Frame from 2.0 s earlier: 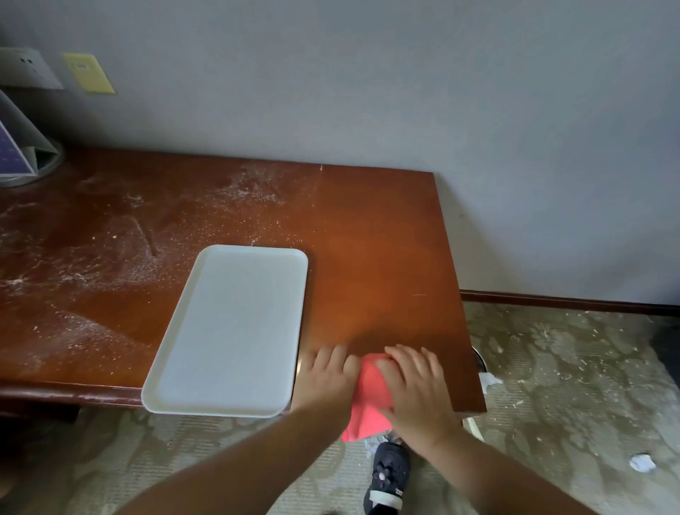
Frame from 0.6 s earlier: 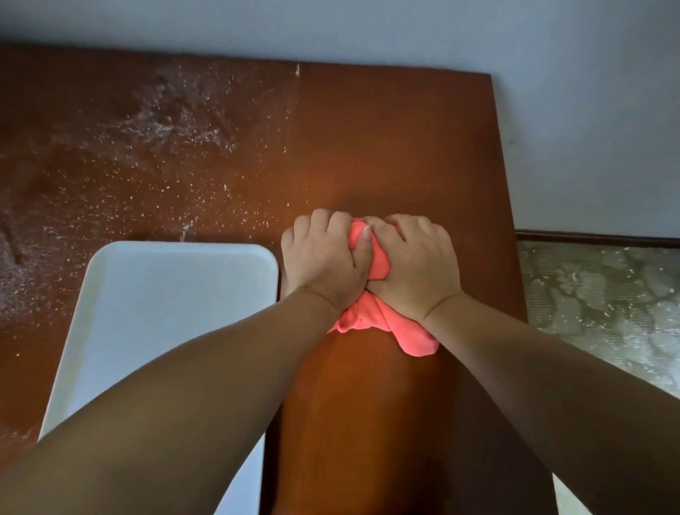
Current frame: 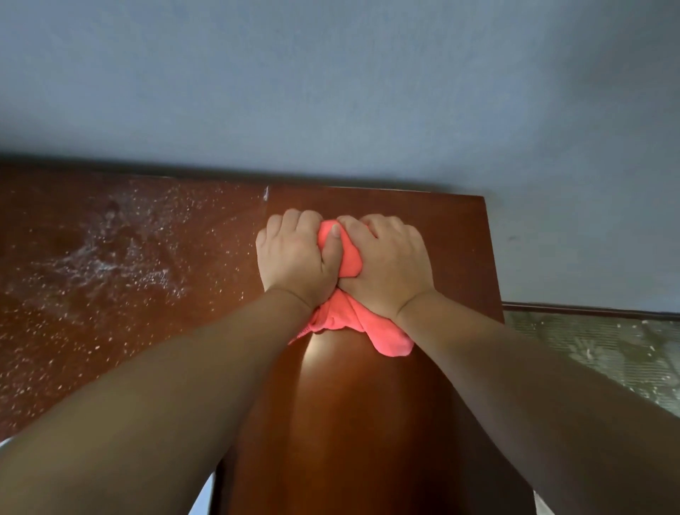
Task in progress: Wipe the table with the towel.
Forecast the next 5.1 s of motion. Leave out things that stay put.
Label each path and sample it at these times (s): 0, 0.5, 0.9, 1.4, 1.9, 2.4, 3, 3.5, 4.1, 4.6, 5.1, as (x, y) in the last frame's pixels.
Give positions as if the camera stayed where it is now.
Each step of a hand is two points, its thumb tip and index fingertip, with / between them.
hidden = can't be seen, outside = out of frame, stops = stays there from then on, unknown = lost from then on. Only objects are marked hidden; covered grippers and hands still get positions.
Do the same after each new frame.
coral-pink towel: (344, 282) (376, 199) (428, 221) (461, 376) outside outside hidden hidden hidden hidden outside
left hand: (332, 224)/(317, 231) (372, 144)/(348, 156) (423, 172)/(396, 189) (460, 320)/(423, 331) outside outside unknown
right hand: (331, 268)/(341, 221) (364, 186)/(376, 150) (416, 209)/(432, 182) (435, 360)/(459, 316) outside outside unknown

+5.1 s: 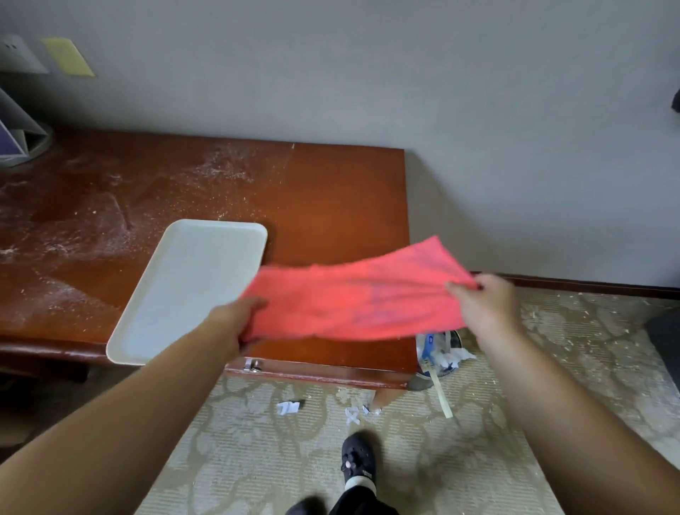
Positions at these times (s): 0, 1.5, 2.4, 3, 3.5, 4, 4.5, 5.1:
coral-pink towel: (361, 297) (359, 252) (372, 187) (362, 273) (357, 341) (361, 271) (375, 187) (364, 259)
left hand: (271, 303)/(264, 312) (331, 216)/(313, 200) (335, 148)/(328, 146) (317, 255)/(309, 253) (312, 336)/(303, 319) (317, 249)/(307, 245) (337, 156)/(331, 149) (321, 222)/(318, 202)
right hand: (446, 290)/(451, 297) (344, 225)/(366, 202) (353, 153)/(373, 145) (336, 253)/(361, 239) (330, 339)/(358, 313) (333, 240)/(355, 215) (354, 157)/(373, 142) (341, 218)/(368, 205)

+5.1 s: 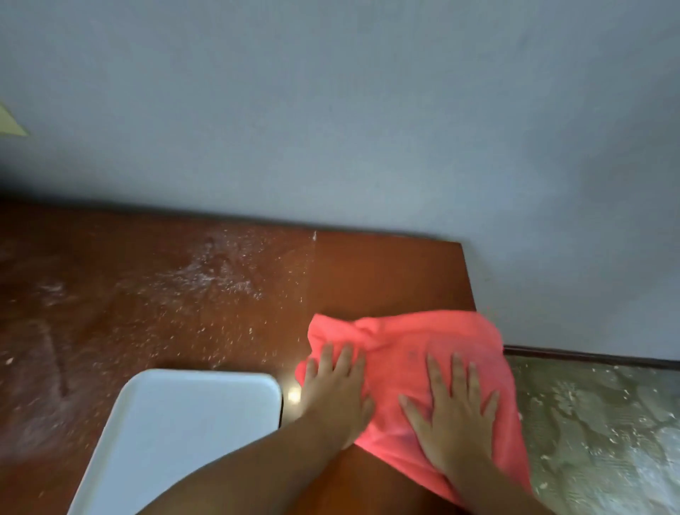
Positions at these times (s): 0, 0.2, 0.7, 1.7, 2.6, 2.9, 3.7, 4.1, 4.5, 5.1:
coral-pink towel: (409, 391) (411, 465) outside (450, 505) (450, 505) (450, 505) outside outside outside (254, 418)
white rectangular tray: (178, 451) (178, 451) (178, 451) (201, 484) (399, 326) (401, 323) (427, 301) stops
left hand: (372, 387)/(360, 342) (371, 511)/(356, 443) outside outside (335, 327)/(331, 334) (338, 330)/(336, 334) outside outside outside (188, 400)/(191, 363)
right hand: (407, 390)/(436, 351) (413, 507)/(436, 466) outside outside (487, 393)/(500, 403) (484, 386)/(494, 399) outside outside outside (197, 426)/(252, 363)

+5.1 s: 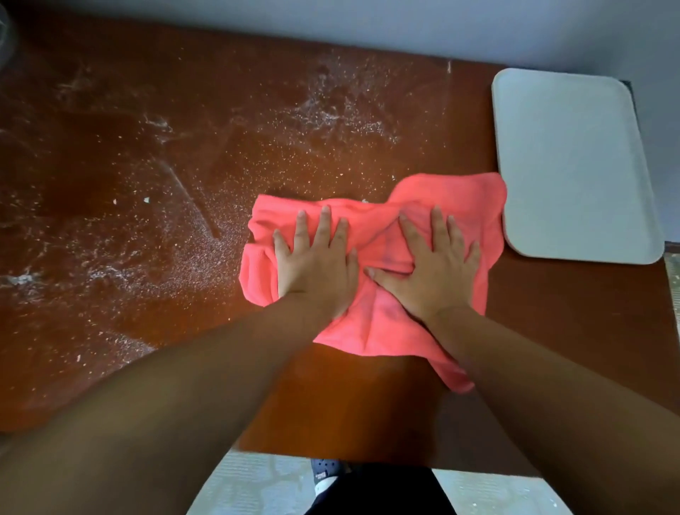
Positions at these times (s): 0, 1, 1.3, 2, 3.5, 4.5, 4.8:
coral-pink towel: (374, 271) (373, 112) (369, 99) (369, 242) (363, 112) (358, 235) (350, 332)
left hand: (351, 238)/(340, 205) (364, 35)/(351, 47) (366, 32)/(349, 42) (365, 211)/(349, 183) (345, 62)/(339, 46) (352, 204)/(341, 186) (331, 355)/(318, 351)
right hand: (369, 261)/(404, 207) (379, 40)/(400, 49) (387, 34)/(407, 53) (385, 219)/(397, 214) (371, 68)/(393, 46) (373, 207)/(385, 199) (357, 360)/(374, 328)

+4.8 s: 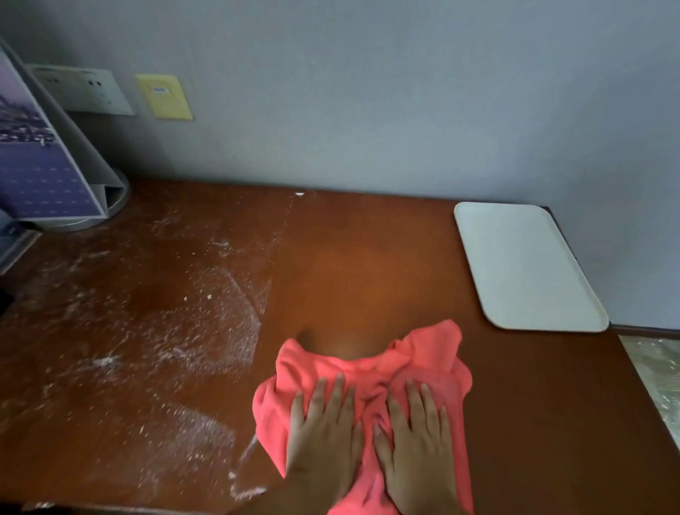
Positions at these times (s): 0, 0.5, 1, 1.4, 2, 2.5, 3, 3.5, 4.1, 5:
coral-pink towel: (367, 416) (360, 450) (361, 272) (366, 211) (368, 227) (375, 389) (376, 434) (381, 419) (404, 259) (385, 365)
left hand: (357, 422)/(342, 427) (348, 449)/(337, 425) (351, 246)/(343, 226) (354, 182)/(343, 189) (365, 226)/(363, 207) (373, 467)/(367, 412) (314, 443)/(269, 411) (317, 439)/(302, 378) (295, 211)/(279, 217) (300, 444)/(276, 411)
right hand: (381, 421)/(391, 397) (369, 443)/(391, 411) (370, 251)/(391, 230) (384, 183)/(391, 193) (374, 227)/(384, 210) (395, 405)/(411, 365) (353, 384)/(356, 343) (321, 341)/(317, 347) (513, 161)/(538, 145) (525, 440)/(536, 448)

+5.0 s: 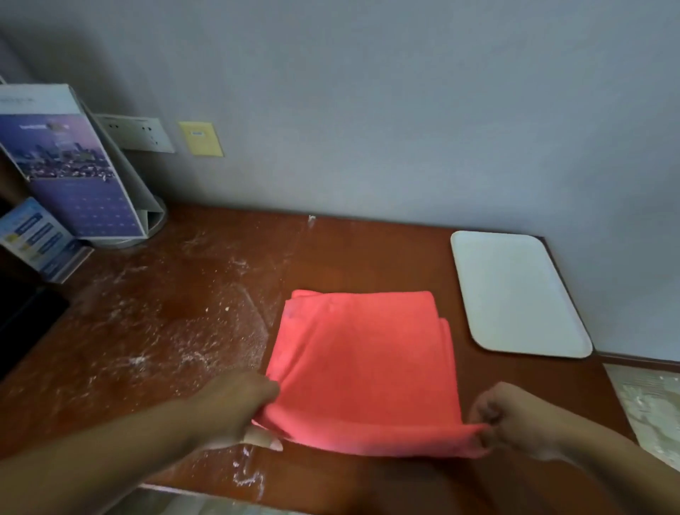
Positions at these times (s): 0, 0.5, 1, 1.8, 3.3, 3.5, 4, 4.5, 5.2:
coral-pink towel: (367, 372) (357, 346) (357, 348) (353, 369) (380, 349) (378, 293) (379, 220) (370, 274) (292, 486)
left hand: (292, 431)/(275, 405) (323, 330)/(315, 291) (310, 340)/(278, 318) (316, 356)/(310, 305) (396, 361)/(374, 328) (394, 301)/(374, 280) (391, 215)/(371, 207) (387, 286)/(363, 284) outside/(291, 496)
right hand: (485, 443)/(487, 447) (389, 333)/(404, 298) (412, 336)/(430, 338) (355, 357)/(348, 345) (377, 364)/(388, 330) (378, 304)/(386, 278) (383, 224)/(387, 210) (373, 292)/(378, 274) outside/(305, 478)

